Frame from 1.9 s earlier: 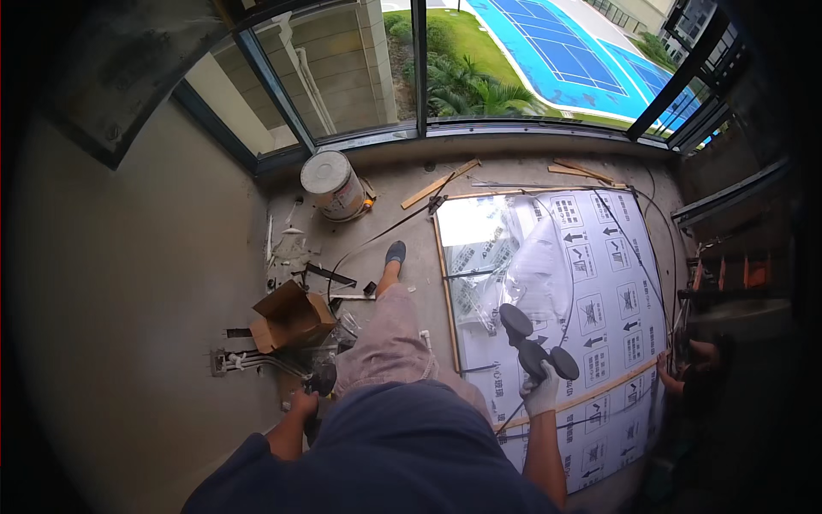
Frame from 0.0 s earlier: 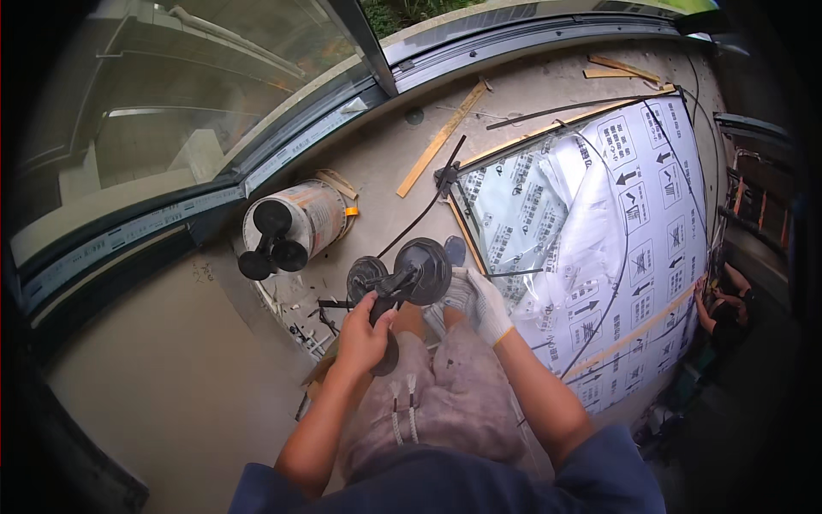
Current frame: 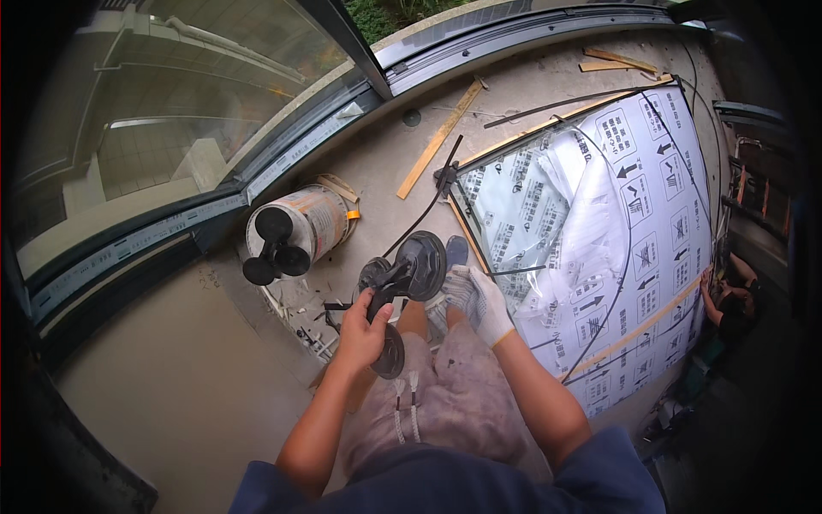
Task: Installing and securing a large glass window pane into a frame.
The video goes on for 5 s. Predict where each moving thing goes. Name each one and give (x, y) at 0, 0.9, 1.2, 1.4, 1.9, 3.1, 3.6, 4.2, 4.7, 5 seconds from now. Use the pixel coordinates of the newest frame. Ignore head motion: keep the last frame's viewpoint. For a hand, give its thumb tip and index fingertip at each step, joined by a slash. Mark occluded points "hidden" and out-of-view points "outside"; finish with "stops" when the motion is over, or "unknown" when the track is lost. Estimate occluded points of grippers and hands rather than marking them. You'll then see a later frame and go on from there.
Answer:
black triple suction cup lifter: (396, 293) (414, 329) (411, 342) (406, 339) (411, 334) (410, 282) (499, 281) (514, 285) (528, 280) (522, 249)
left hand: (387, 307)/(380, 293) (368, 305)/(404, 313) (362, 315)/(398, 325) (358, 314)/(393, 323) (359, 309)/(397, 317) (397, 259)/(406, 268) (493, 317)/(502, 277) (346, 336)/(350, 322) (432, 413)/(431, 396) (433, 403)/(443, 401)
right hand: (468, 272)/(454, 272) (528, 133)/(500, 130) (528, 122)/(498, 124) (541, 217)/(511, 229) (556, 253)/(534, 252) (545, 308)/(537, 303) (499, 274)/(482, 281) (518, 280)/(506, 279) (530, 273)/(518, 274) (523, 243)/(517, 249)

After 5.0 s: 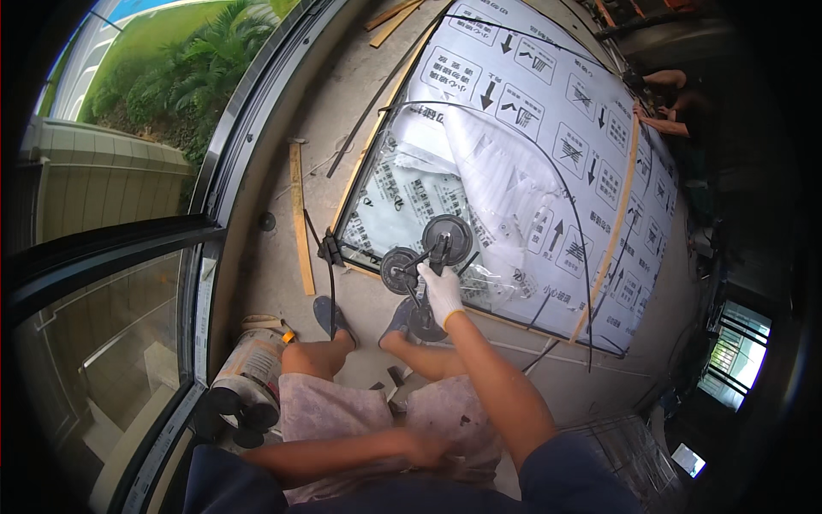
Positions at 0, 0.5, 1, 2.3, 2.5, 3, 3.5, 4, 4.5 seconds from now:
black triple suction cup lifter: (426, 270) (393, 237) (389, 226) (404, 229) (406, 236) (405, 237) stops
left hand: (444, 468)/(458, 456) (414, 345)/(413, 334) (394, 304)/(390, 292) (380, 264)/(378, 231) (369, 246)/(387, 223) (367, 247)/(386, 224) stops
right hand: (421, 266)/(423, 273) (395, 222)/(400, 229) (390, 215)/(393, 221) (415, 225)/(410, 228) (419, 237)/(408, 234) (411, 240)/(401, 249) (401, 235)/(414, 227) (403, 207)/(410, 212) (409, 193)/(414, 199)

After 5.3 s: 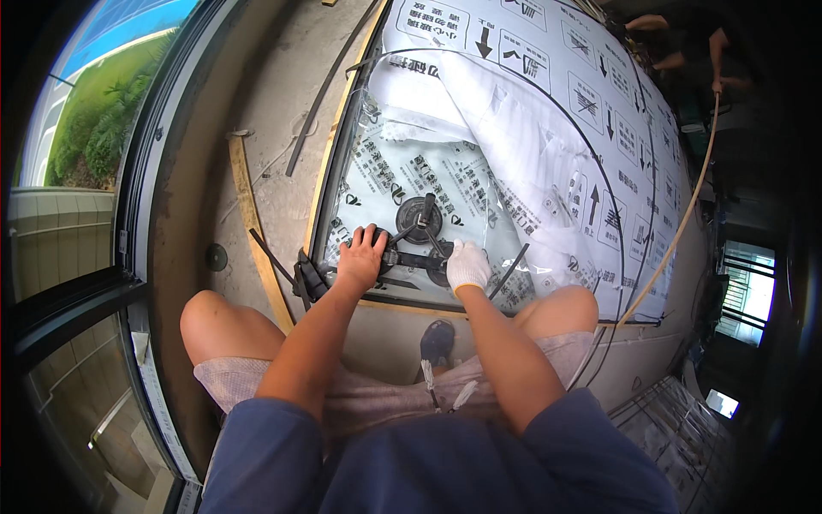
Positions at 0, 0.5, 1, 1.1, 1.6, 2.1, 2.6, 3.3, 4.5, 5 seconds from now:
long wooden slat: (253, 235) (253, 235) (253, 235) (253, 235) (253, 235) (253, 235) (253, 235) (253, 235) (265, 251) (263, 261)
black packing strap: (307, 309) (307, 309) (307, 309) (307, 309) (307, 309) (307, 309) (307, 309) (247, 303) (271, 333) (271, 333)
left hand: (368, 266)/(382, 234) (362, 268)/(379, 235) (363, 270)/(380, 234) (365, 272)/(380, 233) (348, 282)/(298, 245) (338, 283)/(295, 246) (301, 306)/(274, 281) (253, 304)/(240, 319) (311, 315)/(297, 318) (327, 323)/(307, 324)
right hand: (457, 242)/(467, 250) (466, 240)/(462, 250) (473, 238)/(475, 248) (454, 233)/(460, 237) (334, 255)/(345, 252) (317, 241)/(322, 243) (336, 213)/(340, 215) (385, 254)/(411, 241) (401, 261)/(401, 256) (399, 260)/(402, 254)

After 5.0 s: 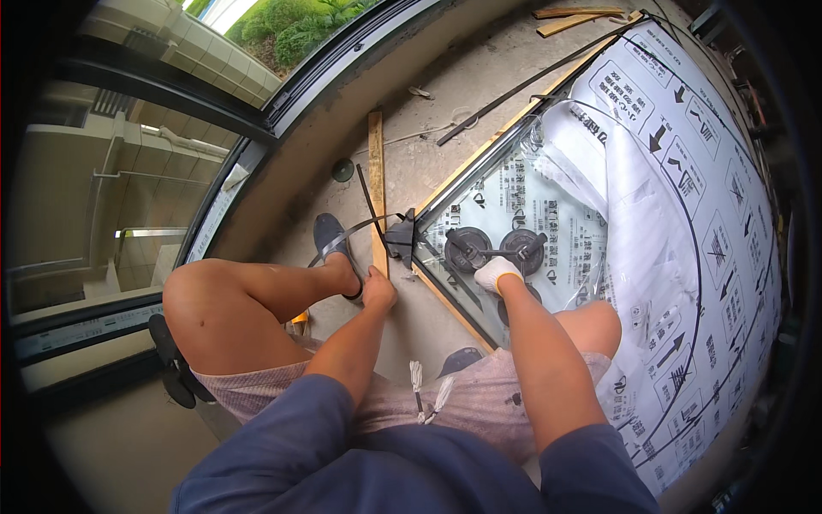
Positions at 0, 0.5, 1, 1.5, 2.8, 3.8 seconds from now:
long wooden slat: (378, 202) (384, 213) (387, 203) (390, 201) (414, 206) (419, 189)
large glass pane in printed white wrap: (668, 244) (668, 244) (663, 243) (655, 229) (632, 218) (646, 223)
left hand: (390, 286)/(373, 275) (424, 268)/(433, 272) (409, 276)/(382, 272) (406, 283)/(382, 272) (418, 267)/(421, 259) (428, 271)/(450, 292)

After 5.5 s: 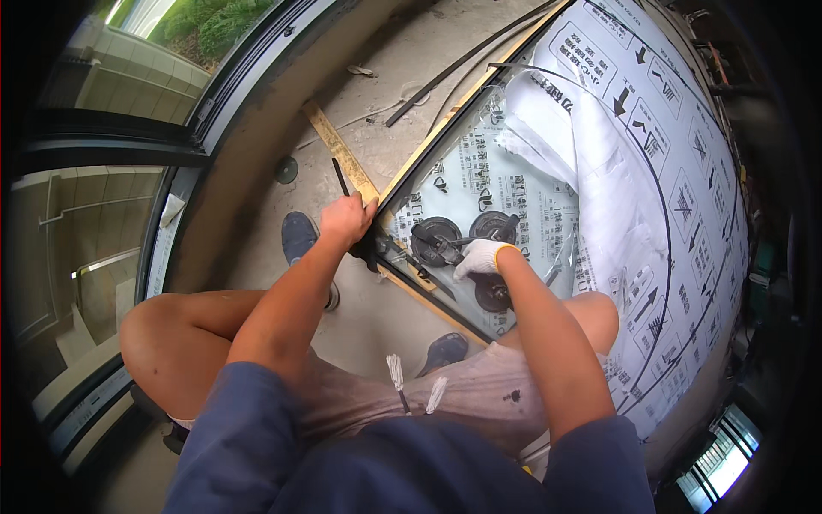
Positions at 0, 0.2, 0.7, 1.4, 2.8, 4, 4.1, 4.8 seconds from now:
black triple suction cup lifter: (473, 254) (474, 255) (475, 253) (473, 254) (474, 255) (466, 266) (478, 250) (598, 401)
left hand: (374, 202)/(355, 206) (419, 213)/(395, 205) (444, 245)/(414, 238) (472, 275)/(466, 242) (460, 272)/(466, 250) (448, 272)/(450, 230) (467, 247)/(449, 228) (145, 300)/(142, 299)
right hand: (462, 277)/(470, 269) (501, 221)/(518, 218) (498, 232)/(509, 220) (496, 233)/(509, 222) (489, 294)/(512, 287) (465, 271)/(479, 264) (478, 252)/(490, 252) (607, 397)/(610, 390)

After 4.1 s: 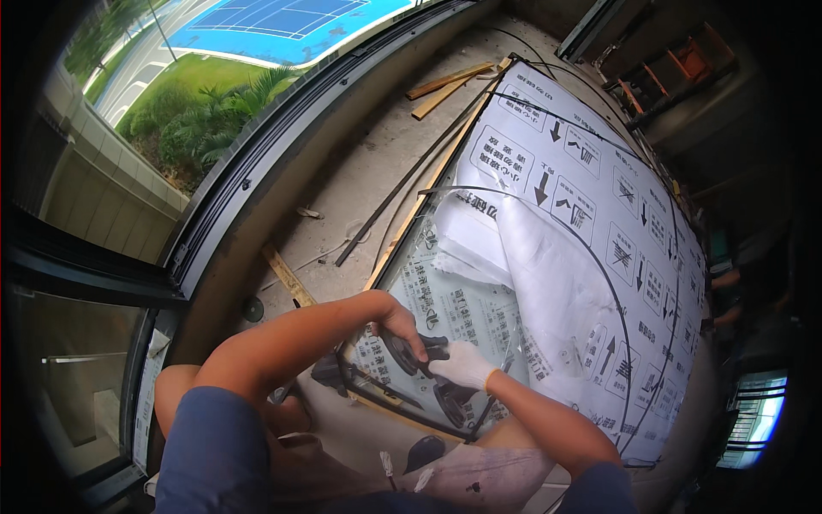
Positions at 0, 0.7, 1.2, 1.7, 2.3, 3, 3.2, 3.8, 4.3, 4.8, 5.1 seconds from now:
black triple suction cup lifter: (432, 365) (569, 456) outside outside (657, 471) (592, 203) (605, 127) (595, 39) (566, 20) (577, 11) outside
left hand: (421, 366)/(403, 350) (147, 423)/(141, 420) unknown
right hand: (431, 367)/(443, 364) (575, 451)/(579, 443) outside outside (664, 469)/(655, 473) (599, 200)/(587, 229) (607, 116)/(606, 144) (598, 35)/(602, 49) (565, 13)/(561, 20) (581, 9)/(575, 15) outside

